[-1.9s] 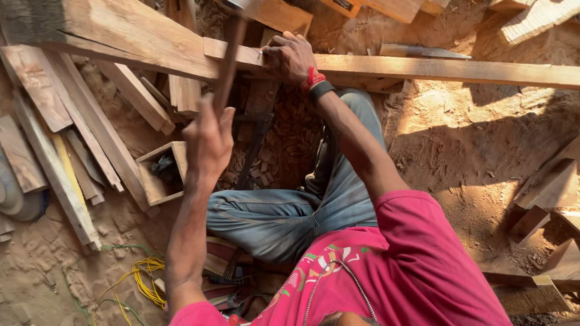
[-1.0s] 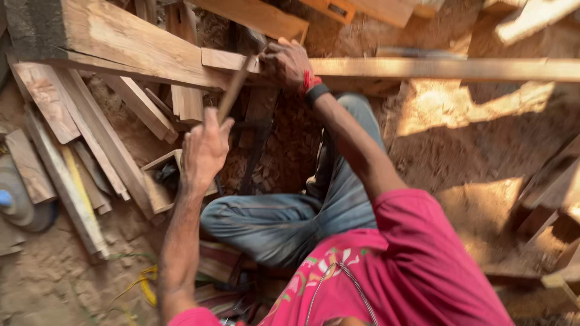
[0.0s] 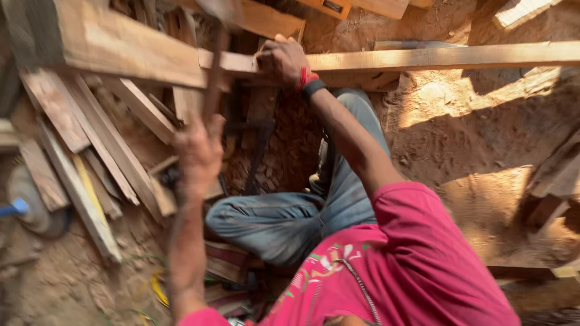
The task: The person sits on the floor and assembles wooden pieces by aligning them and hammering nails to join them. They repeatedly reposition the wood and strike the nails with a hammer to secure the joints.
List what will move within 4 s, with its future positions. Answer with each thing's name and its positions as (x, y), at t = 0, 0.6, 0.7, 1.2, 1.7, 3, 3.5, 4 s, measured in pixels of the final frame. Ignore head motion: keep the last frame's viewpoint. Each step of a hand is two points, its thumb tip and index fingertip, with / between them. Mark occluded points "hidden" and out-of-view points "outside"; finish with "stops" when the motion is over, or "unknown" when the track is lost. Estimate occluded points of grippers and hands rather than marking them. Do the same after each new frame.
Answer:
hammer with wooden handle: (212, 86) (101, 136) (99, 214) (93, 219) (72, 176) (226, 125) (230, 123) (232, 123)
long wooden rail with angled end: (408, 59) (405, 58) (407, 60) (406, 59) (402, 60) (393, 61) (397, 59) (391, 59)
left hand: (217, 122)/(208, 124) (161, 141)/(164, 122) (151, 158)/(156, 135) (172, 163)/(161, 137) (194, 129)/(188, 128) (216, 126)/(210, 111) (226, 126)/(210, 114) (225, 136)/(219, 128)
right hand: (254, 64)/(246, 53) (288, 56)/(284, 49) (289, 60)/(291, 55) (289, 53)/(291, 52) (286, 56)/(288, 53) (280, 52)/(283, 51) stops

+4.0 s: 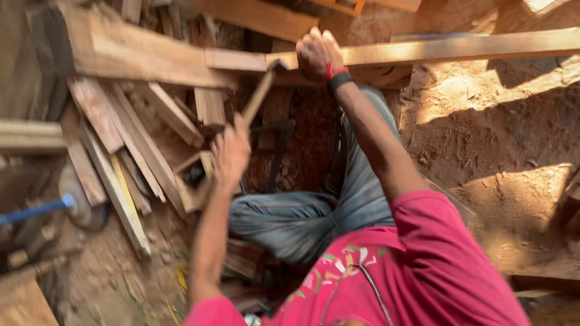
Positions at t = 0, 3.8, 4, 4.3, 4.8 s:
hammer with wooden handle: (246, 118) (311, 200) stops
thick wooden post with weathered end: (140, 54) (262, 75) (258, 76) (259, 76) (249, 78)
long wooden rail with angled end: (408, 52) outside stops
left hand: (242, 131)/(236, 124) (243, 68)/(232, 78) (237, 66)/(230, 74) (233, 64)/(228, 75) (232, 71)/(189, 96)
right hand: (296, 47)/(299, 45) (368, 182)/(365, 185) (311, 64)/(306, 59) (294, 37)/(294, 35) (297, 37)/(298, 35)

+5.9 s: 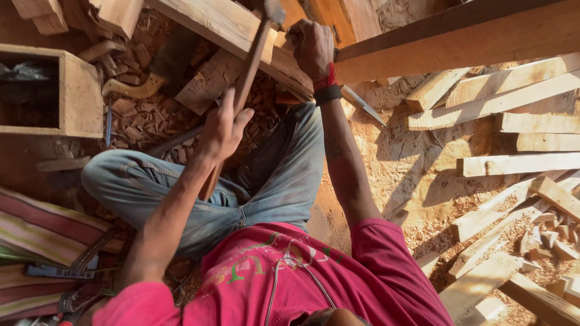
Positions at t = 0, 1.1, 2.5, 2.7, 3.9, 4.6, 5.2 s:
hammer with wooden handle: (241, 95) (228, 74) (191, 15) (201, 11) (245, 84) (221, 65) (230, 97)
long wooden rail with angled end: (458, 41) (479, 31) (456, 46) (456, 47) (440, 48) (428, 59) (435, 57)
left hand: (248, 111)/(235, 88) (231, 99)/(216, 74) (221, 18)/(225, 9) (221, 15)/outside (239, 100)/(227, 82) (226, 94)/(213, 84) (228, 116)/(214, 103)
right hand: (291, 31)/(292, 32) (289, 61)/(306, 35) (277, 77)/(295, 43) (277, 76)/(295, 41) (280, 64)/(292, 37) (280, 60)/(293, 36) (270, 69)/(289, 38)

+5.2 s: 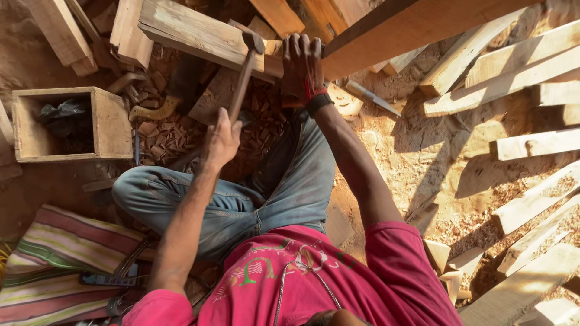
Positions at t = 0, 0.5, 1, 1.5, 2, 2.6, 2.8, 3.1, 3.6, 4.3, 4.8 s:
hammer with wooden handle: (237, 104) (228, 86) (211, 85) (228, 97) (211, 95) (212, 81) (86, 69) (216, 93) (235, 104) (200, 79) (214, 93)
long wooden rail with angled end: (417, 23) (403, 28) (398, 29) (401, 25) (402, 24) (393, 35) (393, 38) (394, 38) (397, 34) (390, 41) (391, 39)
left hand: (238, 123)/(225, 113) (235, 104)/(228, 102) (223, 102)/(212, 98) (236, 109)/(220, 94) (226, 101)/(205, 99) (222, 103)/(209, 94) (200, 78)/(187, 71) (227, 107)/(205, 94) (246, 115)/(231, 108) (222, 100)/(205, 91) (230, 113)/(206, 98)
right hand: (274, 72)/(287, 39) (322, 52)/(328, 54) (310, 52)/(317, 56) (310, 49)/(314, 50) (300, 43)/(316, 44) (306, 47)/(313, 52) (311, 52)/(319, 55) (306, 51)/(316, 54) (308, 47)/(314, 50) (313, 53)/(321, 58) (309, 49)/(318, 53)

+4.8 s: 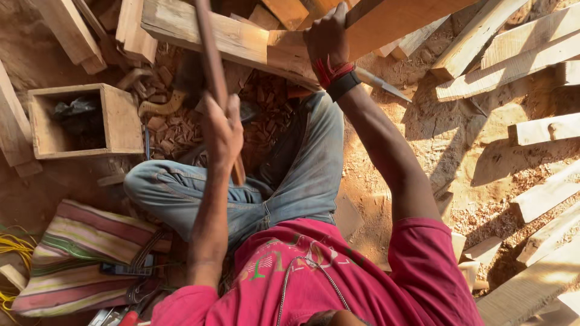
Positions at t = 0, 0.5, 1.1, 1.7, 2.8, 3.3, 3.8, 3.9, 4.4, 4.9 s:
hammer with wooden handle: (217, 81) (229, 85) (224, 79) (201, 69) (214, 77) (248, 136) (254, 191) (256, 191) (246, 196) (246, 196)
long wooden rail with angled end: (399, 16) (402, 16) (398, 14) (397, 21) (394, 24) outside outside outside outside outside
left hand: (234, 101)/(210, 87) (241, 100)/(226, 93) (240, 93)/(230, 94) (225, 88)/(213, 83) (236, 96)/(213, 84) (257, 144)/(243, 138) (271, 184)/(264, 184) (271, 179)/(262, 181) (187, 43)/(127, 11) (179, 26)/(124, 1)

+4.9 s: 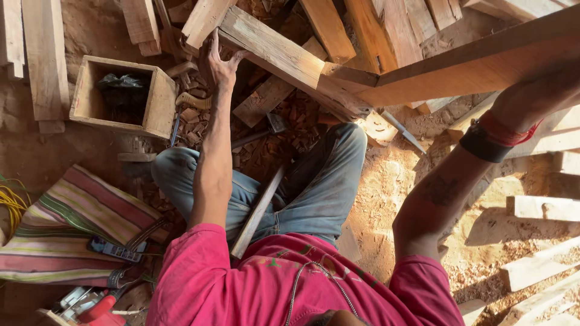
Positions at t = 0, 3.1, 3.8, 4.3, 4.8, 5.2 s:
rough-sawn wooden rail with tenon: hidden (389, 129) (454, 119) (463, 108) (468, 112) (478, 120)
thick wooden post with mortise: hidden (347, 99) (347, 99) (326, 84) (318, 76) (323, 69)
left hand: (251, 39)/(209, 5) (251, 78)/(237, 66) (287, 50)/outside (275, 30)/(297, 17) (282, 53)/(297, 29) (279, 59)/(298, 1)
right hand: outside (500, 183)/(548, 172) (428, 128)/(477, 119) (451, 126)/(505, 124) (469, 146)/(526, 142) (470, 144)/(530, 143)

